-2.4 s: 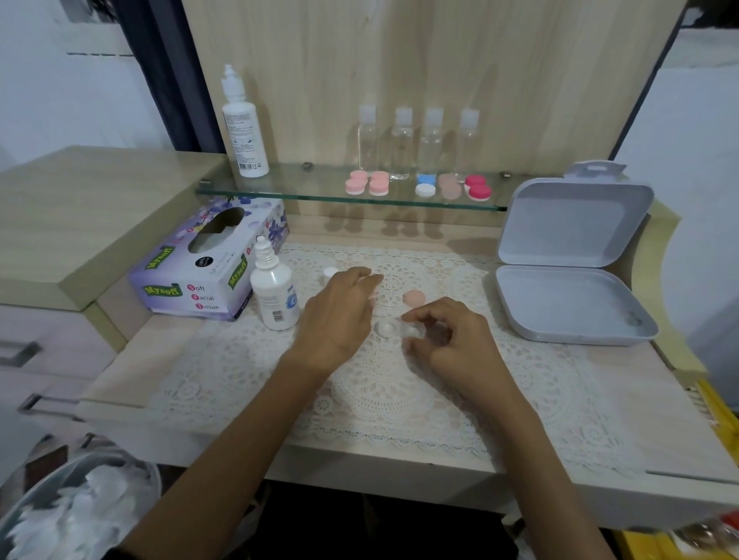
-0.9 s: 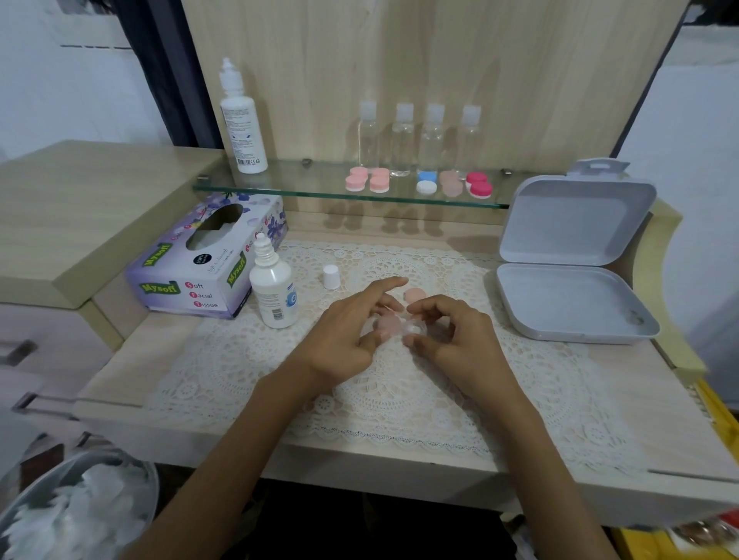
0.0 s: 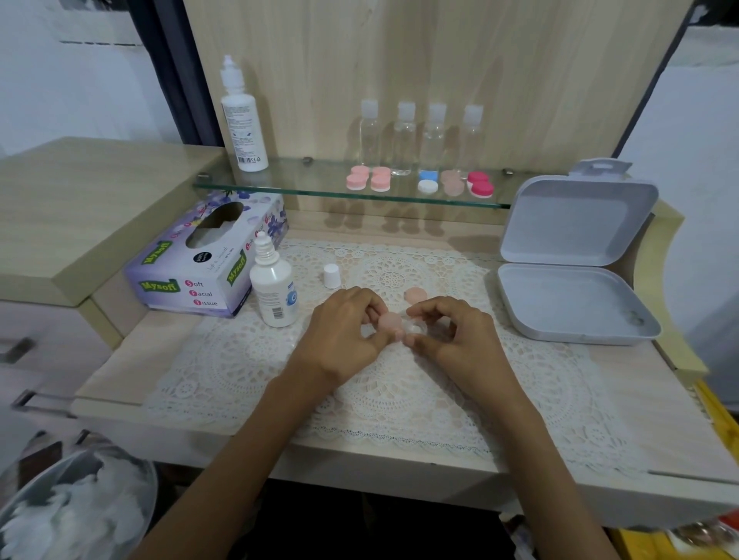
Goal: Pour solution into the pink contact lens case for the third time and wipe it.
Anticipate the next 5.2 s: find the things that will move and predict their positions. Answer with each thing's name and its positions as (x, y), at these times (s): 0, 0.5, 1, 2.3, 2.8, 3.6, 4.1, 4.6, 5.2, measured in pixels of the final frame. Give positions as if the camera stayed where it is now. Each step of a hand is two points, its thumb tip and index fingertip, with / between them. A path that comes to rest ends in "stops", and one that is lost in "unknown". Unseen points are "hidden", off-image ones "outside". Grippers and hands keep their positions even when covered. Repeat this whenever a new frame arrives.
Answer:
pale pink lens case cap: (415, 296) (415, 296) (415, 296) (415, 298) (418, 300) (414, 328) stops
left hand: (402, 331)/(387, 317) (382, 334)/(401, 315) (398, 336)/(398, 313) stops
right hand: (403, 337)/(405, 311) (404, 337)/(404, 310) (403, 337)/(405, 311) (415, 316)/(411, 298) (421, 298)/(409, 285) (410, 330)/(405, 312) (415, 338)/(404, 313) (397, 335)/(410, 316) (405, 328)/(419, 319)

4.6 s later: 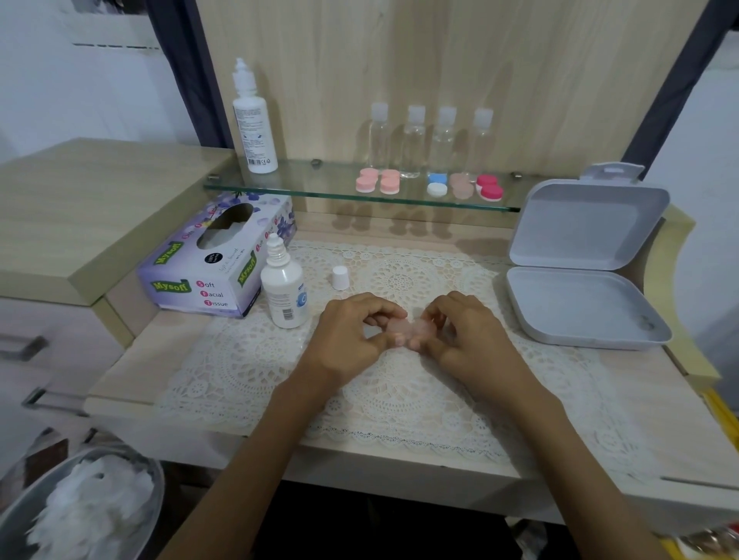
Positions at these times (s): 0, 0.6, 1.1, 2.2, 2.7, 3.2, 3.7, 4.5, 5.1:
clear base of pink lens case: (410, 333) (410, 332) (409, 331) (410, 334) (410, 328) (412, 322) (420, 186) stops
pale pink lens case cap: (398, 328) (398, 327) (398, 328) (399, 329) (397, 324) (403, 315) (420, 176) stops
pale pink lens case cap: (423, 330) (422, 331) (422, 330) (423, 333) (423, 329) (423, 327) (421, 192) (415, 185) (416, 184)
left hand: (406, 340)/(406, 313) (405, 341)/(407, 314) (406, 341)/(408, 314) (404, 340)/(407, 315) (400, 332)/(382, 292) (388, 328)/(374, 286) stops
right hand: (406, 338)/(419, 318) (414, 330)/(428, 322) (417, 335)/(416, 321) (419, 340)/(422, 326) (418, 338)/(421, 329) (419, 336)/(418, 325) (420, 187)/(430, 188) (412, 183)/(434, 171) (438, 174)/(441, 169)

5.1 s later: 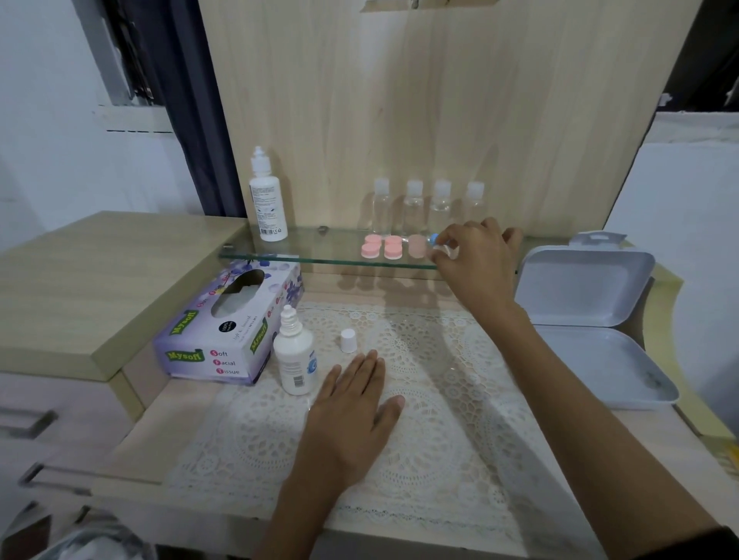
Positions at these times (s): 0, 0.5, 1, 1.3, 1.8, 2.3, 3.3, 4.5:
clear base of blue lens case: (439, 246) (412, 376) (411, 388) stops
blue lens case cap: (434, 240) (403, 371) (400, 383) stops
white lens case cap: (442, 251) (424, 375) (422, 388) stops
left hand: (400, 399)/(382, 346) (399, 401)/(386, 350) (399, 398)/(394, 359) (406, 383)/(405, 359) (403, 381)/(402, 363) (409, 383)/(399, 368) (401, 388)/(400, 370) (403, 386)/(397, 371)
right hand: (438, 242)/(440, 237) (422, 383)/(412, 364) (420, 395)/(407, 378) stops

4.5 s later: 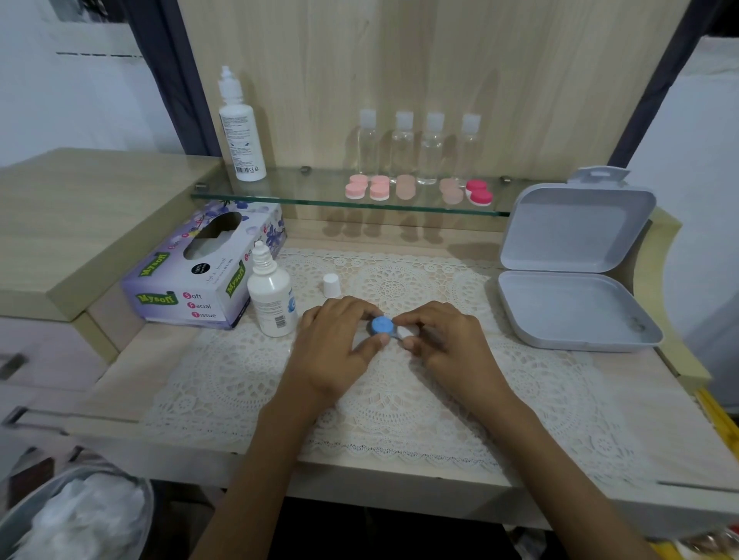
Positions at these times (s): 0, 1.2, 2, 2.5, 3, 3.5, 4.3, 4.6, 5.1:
blue lens case cap: (382, 324) (369, 309) (369, 312) (368, 303) stops
left hand: (387, 330)/(381, 316) (371, 315)/(372, 294) (360, 324)/(368, 311) (385, 332)/(386, 315) stops
right hand: (401, 339)/(392, 320) (399, 340)/(393, 321) (400, 339)/(393, 323) (397, 339)/(392, 321) (380, 334)/(398, 327) (397, 335)/(399, 328) (392, 331)/(396, 302) stops

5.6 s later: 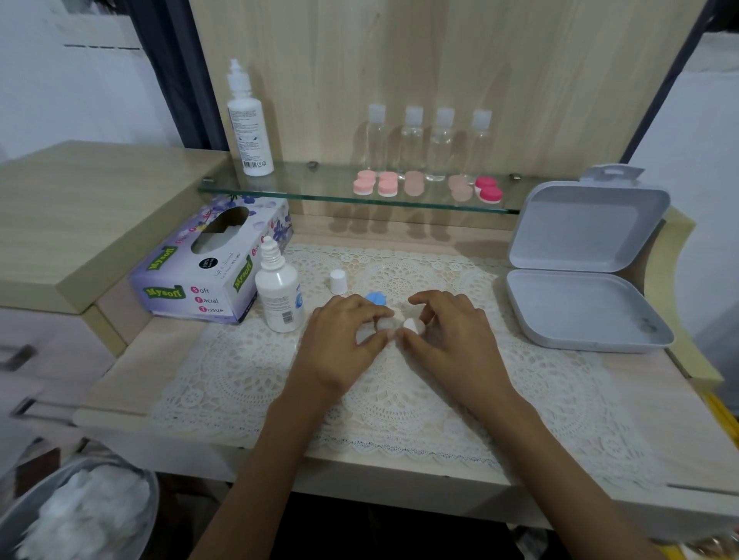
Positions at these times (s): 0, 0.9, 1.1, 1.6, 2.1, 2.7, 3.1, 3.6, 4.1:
clear base of blue lens case: (400, 327) (399, 327) (399, 326) (399, 326) (398, 328) (398, 326) (401, 324) (417, 309) (483, 294)
white lens case cap: (413, 326) (413, 326) (413, 325) (414, 325) (410, 296) stops
left hand: (394, 327)/(393, 309) (394, 329)/(393, 309) (394, 329)/(393, 310) (394, 330)/(392, 311) (394, 328)/(394, 311) (394, 328)/(394, 309) (392, 327)/(384, 277) stops
right hand: (399, 328)/(406, 298) (403, 329)/(406, 294) (402, 331)/(404, 296) (401, 336)/(399, 299) (412, 302)/(410, 293) (408, 338)/(410, 314) (409, 336)/(411, 318) (428, 319)/(431, 306) (492, 301)/(501, 291)

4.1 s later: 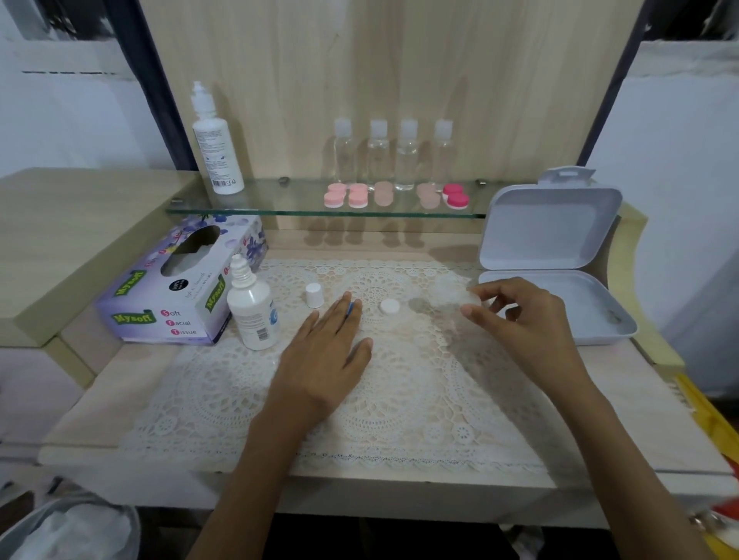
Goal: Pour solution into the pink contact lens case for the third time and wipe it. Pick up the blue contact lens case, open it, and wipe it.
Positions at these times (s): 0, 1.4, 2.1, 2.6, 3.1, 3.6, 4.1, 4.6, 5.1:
clear base of blue lens case: (455, 298) (531, 294) (420, 304) (382, 332) stops
left hand: (369, 332)/(358, 292) (370, 338)/(359, 291) (367, 338)/(358, 293) (370, 344)/(373, 309) (326, 309)/(352, 291) (172, 239)/(190, 228) (199, 252)/(199, 253) (208, 247)/(209, 246) (208, 248)/(205, 247)
right hand: (464, 304)/(471, 293) (546, 306)/(540, 288) (430, 306)/(435, 292) (393, 332)/(393, 317) stops

